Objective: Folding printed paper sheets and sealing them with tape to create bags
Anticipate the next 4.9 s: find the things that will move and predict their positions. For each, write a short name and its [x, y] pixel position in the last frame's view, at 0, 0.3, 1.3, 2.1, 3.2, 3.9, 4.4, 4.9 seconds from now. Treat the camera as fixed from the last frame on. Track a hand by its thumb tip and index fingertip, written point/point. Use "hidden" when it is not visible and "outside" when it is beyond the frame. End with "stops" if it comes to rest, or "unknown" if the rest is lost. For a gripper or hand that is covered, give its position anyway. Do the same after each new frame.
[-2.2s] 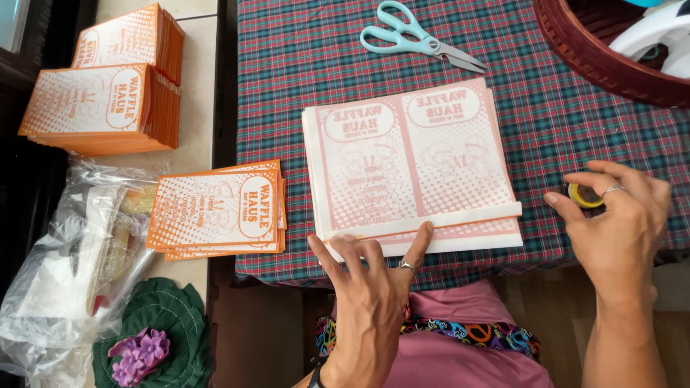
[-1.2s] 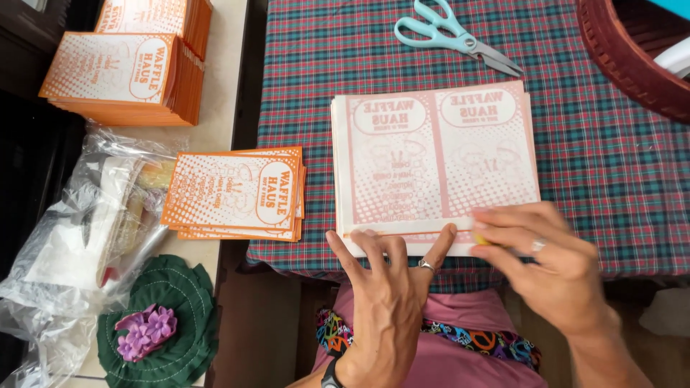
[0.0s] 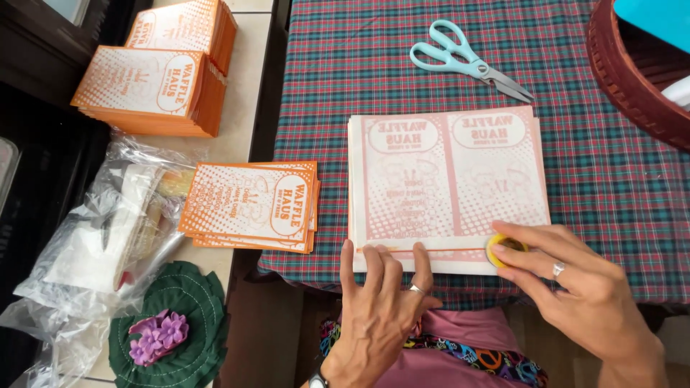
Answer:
small yellow tape roll: [505, 250] [457, 253] [401, 238] [415, 238] [327, 213] stops
orange printed Waffle Haus paper sheet: [448, 180] [444, 183] [454, 180] [450, 177] [447, 179] [442, 192] [425, 189] [431, 170]
left hand: [444, 296]/[422, 246] [436, 301]/[415, 249] [440, 290]/[422, 239] [430, 263]/[423, 245] [363, 248]/[359, 258] [386, 274]/[391, 273] [419, 259]/[424, 250] [451, 249]/[441, 260]
right hand: [500, 270]/[492, 251] [449, 272]/[443, 255] [442, 270]/[448, 246] [450, 261]/[445, 245] [443, 263]/[443, 246] [439, 253]/[427, 255] [503, 228]/[491, 232] [517, 252]/[519, 247]

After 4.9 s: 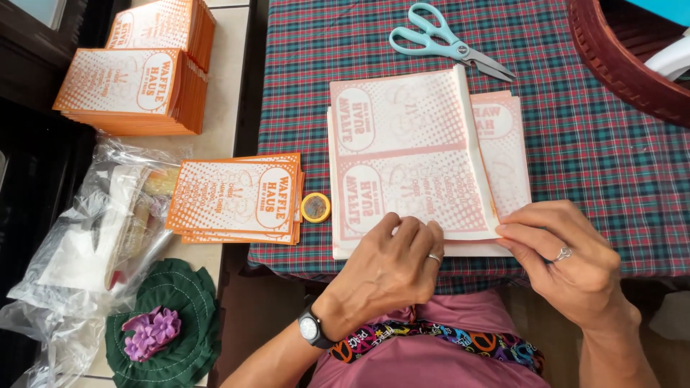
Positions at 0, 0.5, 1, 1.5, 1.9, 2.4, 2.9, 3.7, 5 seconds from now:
left hand: [430, 234]/[423, 246] [444, 240]/[433, 243] [482, 220]/[458, 223] [476, 220]/[459, 221] [477, 221]/[460, 222] [475, 220]/[462, 198] [369, 235]/[352, 240] [362, 234]/[350, 243] [341, 250]/[345, 247]
right hand: [500, 234]/[501, 228] [494, 233]/[505, 233] [501, 235]/[501, 221] [496, 227]/[505, 226] [495, 226]/[504, 223] [505, 252]/[488, 240] [445, 270]/[444, 237] [445, 263]/[440, 238] [446, 258]/[434, 240]

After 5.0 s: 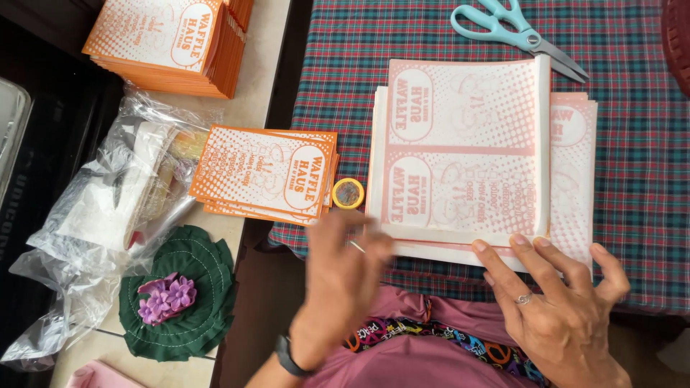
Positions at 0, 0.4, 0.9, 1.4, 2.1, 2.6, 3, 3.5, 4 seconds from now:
small yellow tape roll: [348, 193] [344, 187] [355, 223] [343, 216] [499, 250] [526, 249] [528, 257] [651, 239] [663, 252]
orange printed Waffle Haus paper sheet: [467, 150] [468, 151] [467, 150] [469, 152] [469, 154] [471, 152] [474, 151] [448, 161] [458, 211]
left hand: [383, 246]/[385, 242] [343, 196]/[357, 161] [374, 234]/[374, 214] [360, 223]/[363, 213] [501, 275]/[527, 243] [492, 284]/[464, 240] [500, 282]/[469, 240] [504, 286]/[522, 260] [541, 317]/[531, 314]
right hand: [487, 267]/[479, 247] [493, 267]/[481, 249] [504, 266]/[482, 249] [553, 273]/[531, 246] [538, 284]/[540, 240] [512, 256]/[517, 251] [504, 265]/[520, 250] [626, 235]/[640, 231] [684, 242]/[679, 233]

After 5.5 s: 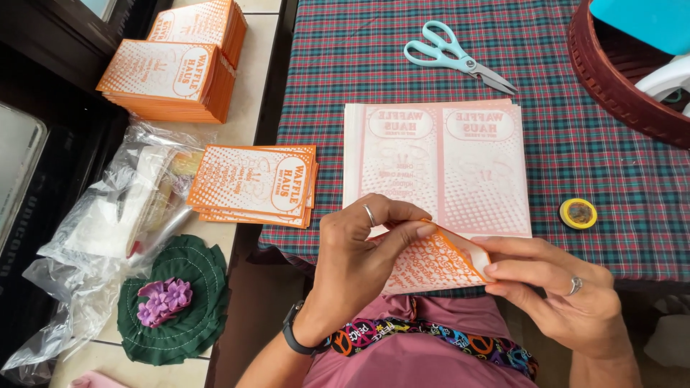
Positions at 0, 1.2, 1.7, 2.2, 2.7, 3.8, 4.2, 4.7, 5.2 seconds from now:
orange printed Waffle Haus paper sheet: [433, 262] [422, 272] [422, 269] [428, 271] [457, 103] [425, 159] [425, 158] [428, 153] [430, 155]
left hand: [429, 224]/[423, 222] [414, 245]/[409, 234] [412, 245]/[408, 242] [407, 244]/[401, 248] [422, 172]/[425, 159] [400, 223]/[395, 222] [380, 225]/[394, 224] [407, 212]/[407, 203] [406, 211]/[413, 200]
right hand: [487, 287]/[489, 272] [491, 283]/[485, 277] [478, 281]/[478, 271] [487, 281]/[508, 242] [554, 168]/[566, 171] [467, 220]/[458, 219] [469, 220]/[458, 217] [485, 220]/[472, 207] [570, 215]/[582, 212]

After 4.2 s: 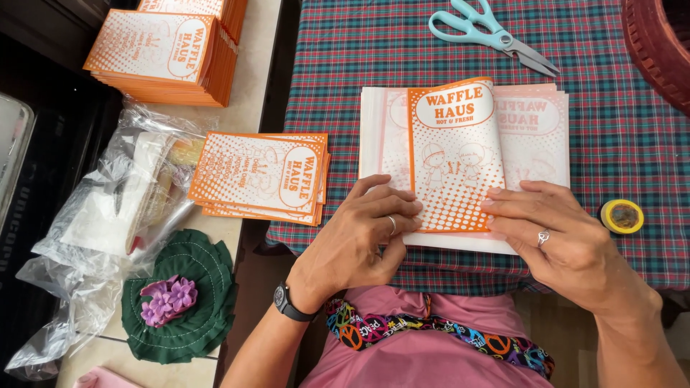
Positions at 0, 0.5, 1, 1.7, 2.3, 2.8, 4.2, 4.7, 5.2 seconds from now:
small yellow tape roll: [622, 216] [622, 216] [623, 214] [587, 214] [530, 219] [500, 128] [602, 217] hidden hidden
orange printed Waffle Haus paper sheet: [456, 157] [459, 153] [460, 154] [458, 154] [457, 154] [458, 157] [462, 163] [376, 184] [261, 173]
left hand: [402, 234]/[418, 232] [433, 219]/[433, 210] [431, 218]/[440, 205] [430, 217]/[439, 210] [421, 216]/[455, 204] [420, 222]/[469, 219] [413, 227]/[441, 223] [297, 238]/[309, 224] [217, 182]/[164, 171]
right hand: [503, 229]/[490, 226] [521, 230]/[508, 215] [611, 218]/[626, 216] [570, 212]/[580, 201] [517, 227]/[530, 211] [481, 146]/[492, 119] [578, 217]/[591, 205] unknown

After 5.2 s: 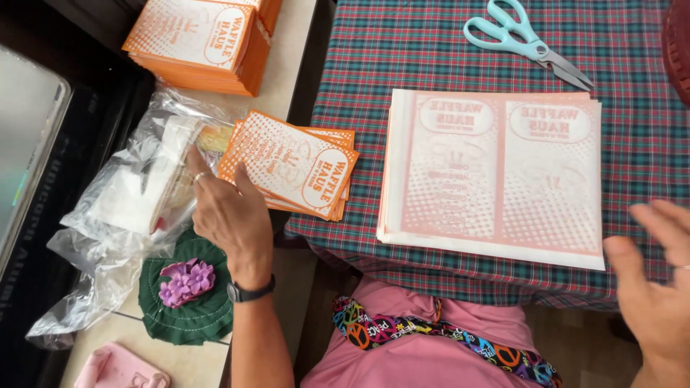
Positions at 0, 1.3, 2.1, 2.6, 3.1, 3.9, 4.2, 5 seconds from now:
left hand: [245, 169]/[197, 154] [414, 244]/[394, 221] [412, 243]/[400, 226] [411, 243]/[401, 226] [408, 242]/[401, 227] [408, 235]/[401, 223] [406, 233]/[405, 224] [414, 241]/[399, 229]
right hand: [596, 245]/[622, 215] [565, 259]/[595, 231] [565, 256]/[591, 233] [565, 251]/[595, 241] [566, 255]/[589, 236] [572, 246]/[602, 228] [501, 247]/[511, 230] [502, 225]/[517, 227]

